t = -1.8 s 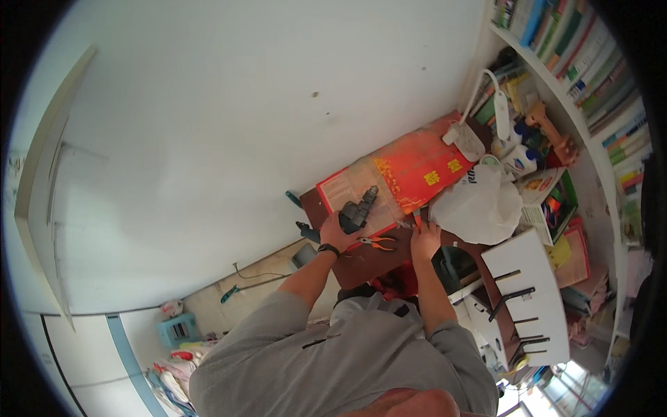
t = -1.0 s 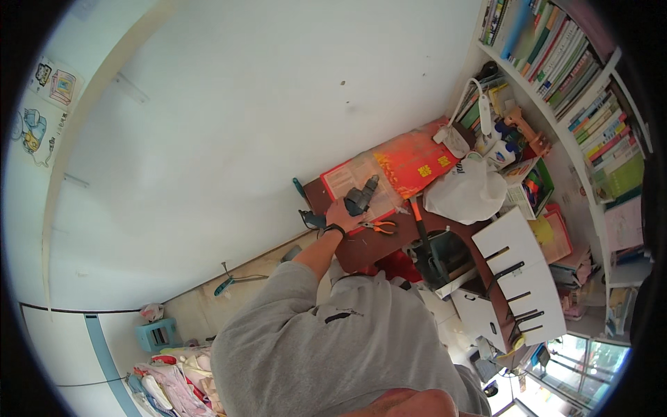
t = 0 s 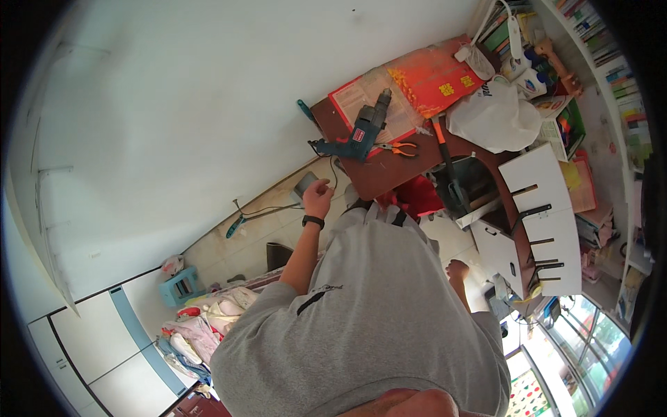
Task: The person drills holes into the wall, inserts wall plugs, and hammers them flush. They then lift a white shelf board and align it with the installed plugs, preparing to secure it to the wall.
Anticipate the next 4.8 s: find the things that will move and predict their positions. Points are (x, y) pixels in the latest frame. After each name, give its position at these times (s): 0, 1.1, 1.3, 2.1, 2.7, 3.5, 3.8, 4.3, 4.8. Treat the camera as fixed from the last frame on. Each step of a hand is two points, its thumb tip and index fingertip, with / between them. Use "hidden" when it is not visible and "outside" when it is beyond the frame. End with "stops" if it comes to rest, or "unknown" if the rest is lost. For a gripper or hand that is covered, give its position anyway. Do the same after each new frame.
left hand: (330, 188)/(327, 182) (366, 156)/(364, 153) (358, 127)/(357, 125) (362, 48)/(355, 32) (330, 16)/outside (336, 180)/(331, 176) (357, 151)/(341, 129) (367, 146)/(347, 125) (358, 144)/(345, 116)
right hand: (448, 260)/(447, 262) (429, 277)/(427, 276) (428, 276)/(427, 275) (417, 280)/(416, 282) (424, 282)/(424, 282) (430, 282)/(429, 278) (439, 275)/(440, 270) (427, 283)/(426, 279) (432, 279)/(431, 276)

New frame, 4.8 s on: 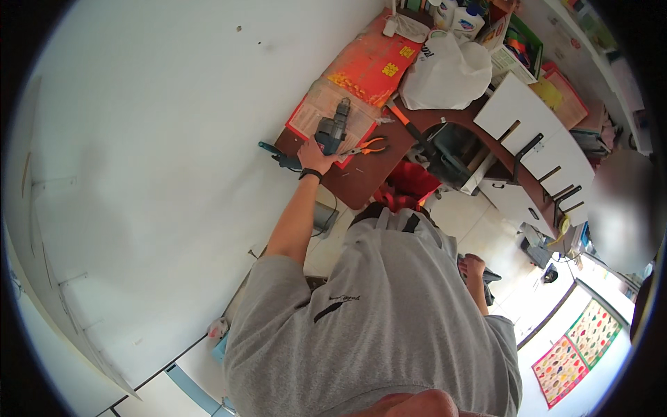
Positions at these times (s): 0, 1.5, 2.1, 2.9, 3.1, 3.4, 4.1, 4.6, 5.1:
white shelf board with black brackets: (540, 148) (540, 148) (538, 150) (537, 165) (541, 171) (541, 182) (431, 123) (270, 73) (244, 90)
left hand: (336, 158)/(314, 137) (364, 192)/(363, 183) (392, 208)/(390, 197) (529, 122)/(525, 133) (536, 146)/(537, 144) (540, 168)/(543, 166) (311, 215)/(331, 177) (210, 228)/(212, 189) (201, 239)/(202, 193)
right hand: (466, 257)/(464, 254) (512, 238)/(511, 237) (575, 150)/(575, 154) (573, 183)/(572, 184) (575, 200)/(572, 201) (584, 223)/(581, 220) (522, 213)/(541, 188) (432, 185)/(432, 180) (468, 259)/(465, 263)

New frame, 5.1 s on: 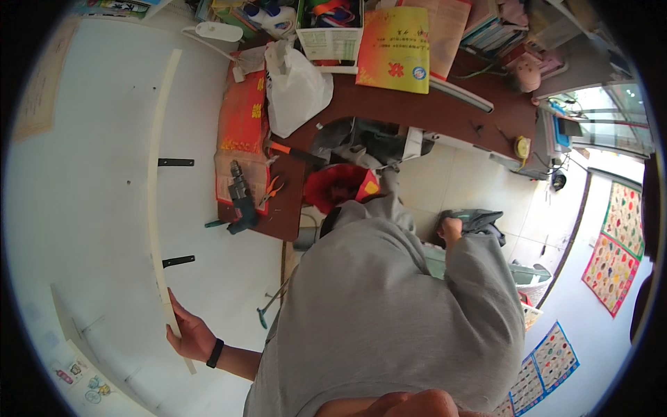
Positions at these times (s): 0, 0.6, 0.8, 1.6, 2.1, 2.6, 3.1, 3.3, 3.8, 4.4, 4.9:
white shelf board with black brackets: (155, 203) (174, 197) (175, 191) (196, 189) (200, 202) (192, 200) (174, 156) (175, 153) (165, 138) (185, 195) (189, 228)
left hand: (166, 323)/(160, 293) (167, 307)/(168, 278) (167, 302)/(170, 274) (173, 285)/(180, 264) (182, 304)/(186, 283) (180, 300)/(185, 275) (151, 272)/(157, 250) (149, 262)/(155, 243) (147, 261)/(151, 239) (172, 299)/(174, 281) (186, 320)/(186, 298)
right hand: (439, 221)/(437, 226) (414, 191)/(410, 189) (423, 198)/(420, 196) (419, 209)/(417, 208) (370, 181)/(367, 179) (370, 192)/(368, 188) (406, 232)/(402, 233) (396, 244)/(392, 245) (408, 204)/(404, 202) (398, 183)/(396, 178) (355, 171)/(351, 165)

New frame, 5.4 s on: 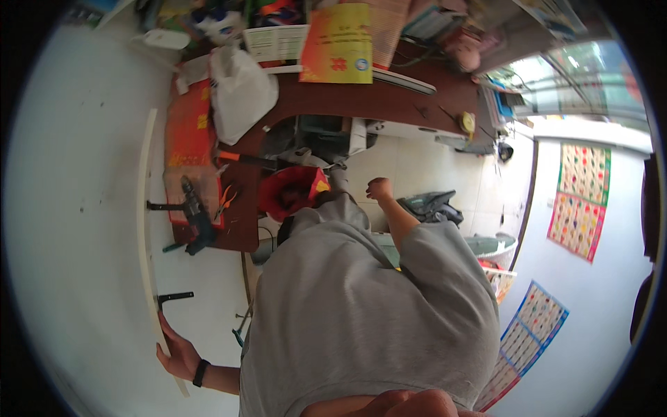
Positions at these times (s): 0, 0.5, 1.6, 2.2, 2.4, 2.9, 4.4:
white shelf board with black brackets: (145, 245) (148, 189) (177, 188) (428, 144) (481, 153) (557, 181) (518, 169)
left hand: (158, 341)/(155, 318) (137, 292)/(142, 269) (148, 324)/(144, 294) (338, 226)/(336, 188) (442, 164)/(432, 139) (559, 161)/(552, 149) (557, 162)/(549, 158)
right hand: (365, 186)/(363, 187) (366, 219)/(362, 220) (381, 246)/(377, 248) (424, 224)/(423, 220) (413, 254)/(411, 252) (434, 245)/(433, 243) (496, 224)/(495, 223)

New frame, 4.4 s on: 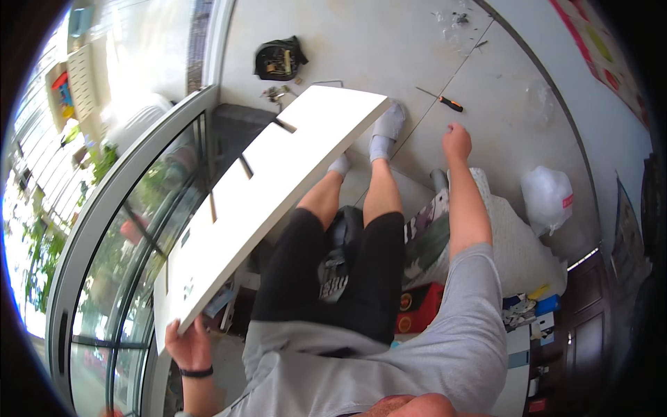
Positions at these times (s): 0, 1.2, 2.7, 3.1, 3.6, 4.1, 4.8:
white shelf board with black brackets: (255, 198) (245, 352) (269, 380) (258, 377) (245, 373) (236, 369) (234, 366)
screwdriver with black and orange handle: (443, 100) (409, 187) (229, 344) (239, 350) (238, 348) (229, 345) (230, 345)
left hand: (174, 321)/(179, 299) (270, 378)/(269, 364) (287, 391)/(289, 387) (279, 384)/(278, 381) (267, 380)/(265, 378) (255, 378)/(254, 376) (252, 375)/(250, 373)
right hand: (451, 132)/(451, 126) (434, 175)/(438, 175) (229, 344)/(230, 342) (242, 351)/(241, 349) (242, 348)/(241, 346) (233, 343)/(233, 341) (234, 342)/(234, 341)

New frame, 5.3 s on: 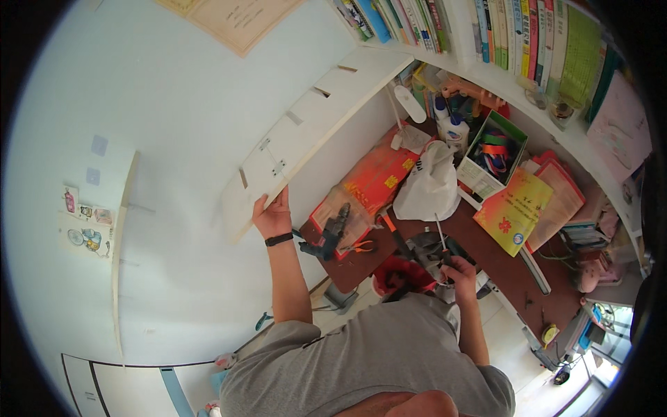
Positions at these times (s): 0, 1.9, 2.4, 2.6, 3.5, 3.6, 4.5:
white shelf board with black brackets: (302, 133) (290, 123) (272, 194) (260, 217) (228, 219) (240, 214) (341, 201)
screwdriver with black and orange handle: (445, 250) (417, 268) (373, 283) (347, 272) (359, 267) (390, 261) (467, 293)
left hand: (263, 195)/(264, 180) (240, 201)/(248, 182) (225, 285)/(229, 264) (221, 318)/(222, 298) (204, 330)/(203, 307) (211, 321)/(211, 300) (291, 241)/(305, 234)
right hand: (445, 267)/(444, 264) (423, 283)/(423, 275) (380, 285)/(377, 279) (359, 273)/(355, 268) (368, 268)/(368, 263) (394, 270)/(396, 264) (460, 300)/(459, 300)

